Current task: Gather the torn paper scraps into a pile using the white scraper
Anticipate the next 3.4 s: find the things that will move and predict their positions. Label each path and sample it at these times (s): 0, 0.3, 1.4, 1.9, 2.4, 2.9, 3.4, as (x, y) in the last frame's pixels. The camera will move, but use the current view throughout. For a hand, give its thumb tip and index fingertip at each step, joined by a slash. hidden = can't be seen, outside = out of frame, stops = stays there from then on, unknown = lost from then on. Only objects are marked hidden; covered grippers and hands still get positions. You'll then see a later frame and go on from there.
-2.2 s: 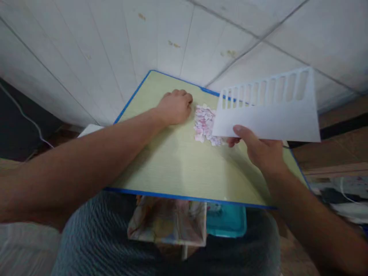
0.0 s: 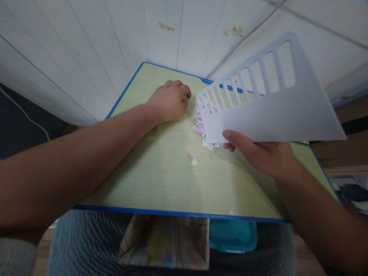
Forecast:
white slotted plastic scraper: (270, 103) (254, 104) (232, 144) (259, 114) (256, 120) (256, 115) (262, 110)
small white paper scrap: (194, 162) (194, 162) (194, 162) (194, 162) (202, 170) stops
right hand: (221, 132)/(229, 147) (212, 133)/(223, 152) (203, 191)/(215, 202) (211, 145)/(223, 162) (218, 155)/(227, 163) (219, 149)/(230, 162) (218, 145)/(228, 159)

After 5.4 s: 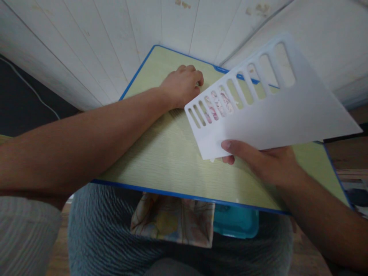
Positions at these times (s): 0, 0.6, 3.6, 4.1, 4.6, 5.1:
white slotted plastic scraper: (267, 109) (269, 101) (238, 134) (233, 139) (283, 99) (282, 95)
right hand: (218, 143)/(231, 158) (215, 134)/(227, 147) (207, 176)/(216, 184) (204, 184)/(216, 191) (228, 141)/(240, 152) (231, 132)/(246, 143)

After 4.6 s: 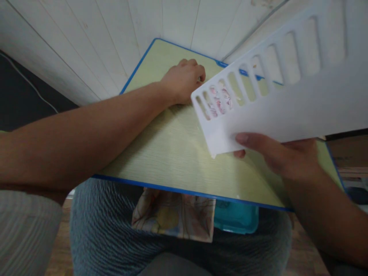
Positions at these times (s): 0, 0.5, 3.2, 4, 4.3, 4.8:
white slotted plastic scraper: (287, 94) (285, 90) (276, 100) (240, 130) (232, 149) (233, 145)
small white paper scrap: (214, 156) (214, 156) (214, 156) (230, 189) (239, 205) hidden
right hand: (230, 137)/(241, 149) (232, 128)/(247, 140) (221, 141)/(234, 156) (233, 171)/(244, 174) (242, 186)/(253, 191) (238, 150)/(238, 144)

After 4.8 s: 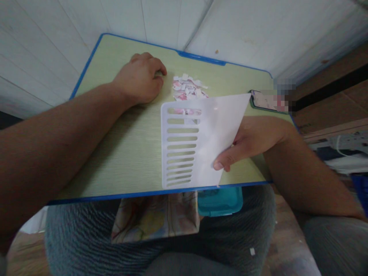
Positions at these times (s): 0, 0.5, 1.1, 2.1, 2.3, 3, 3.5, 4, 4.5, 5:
white slotted plastic scraper: (200, 138) (253, 39) (240, 72) (245, 74) (233, 82) (232, 84) (233, 92) (242, 82) (232, 88) (241, 83)
clump of white paper scraps: hidden hidden (190, 123) (188, 137) (188, 137) (188, 137) (189, 146) stops
right hand: (202, 142)/(207, 135) (217, 84)/(231, 102) (202, 108)/(215, 123) (204, 111)/(216, 126) (198, 117)/(209, 131) (198, 120)/(212, 135) (200, 133)/(210, 141) (202, 123)/(212, 137) (199, 126)/(212, 140) (200, 124)/(212, 138)

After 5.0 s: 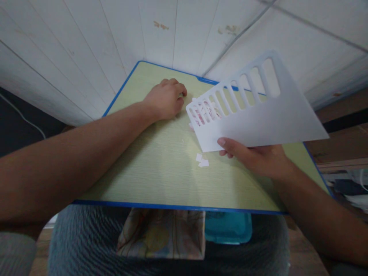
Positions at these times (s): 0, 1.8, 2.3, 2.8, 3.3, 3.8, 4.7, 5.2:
white slotted plastic scraper: (258, 112) (232, 131) (234, 135) (231, 136) (220, 157) (263, 103) (270, 92) (244, 101)
clump of white paper scraps: (202, 161) (222, 186) (225, 188) (228, 191) (235, 212) hidden hidden hidden
right hand: (215, 143)/(226, 157) (219, 169)/(234, 176) (230, 175)/(242, 179) (226, 170)/(233, 164) (229, 192)/(240, 194) (230, 141)/(241, 149) (228, 117)/(235, 135) (212, 124)/(221, 146)

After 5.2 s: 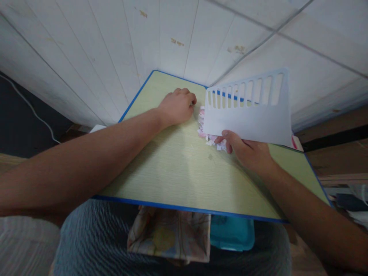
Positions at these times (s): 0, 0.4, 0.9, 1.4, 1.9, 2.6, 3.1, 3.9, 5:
white slotted plastic scraper: (251, 112) (252, 113) (251, 114) (253, 114) (242, 117) (240, 117) (247, 126) (248, 129) (218, 162)
pink paper scrap: hidden (195, 139) (195, 139) (195, 139) (195, 139) (208, 157) (214, 165) (214, 166) (200, 204)
right hand: (220, 131)/(227, 152) (221, 131)/(220, 148) (222, 134)/(219, 149) (223, 134)/(220, 149) (218, 139)/(214, 150) (215, 140)/(213, 152) (228, 149)/(236, 161) (245, 149)/(247, 143) (225, 187)/(227, 184)

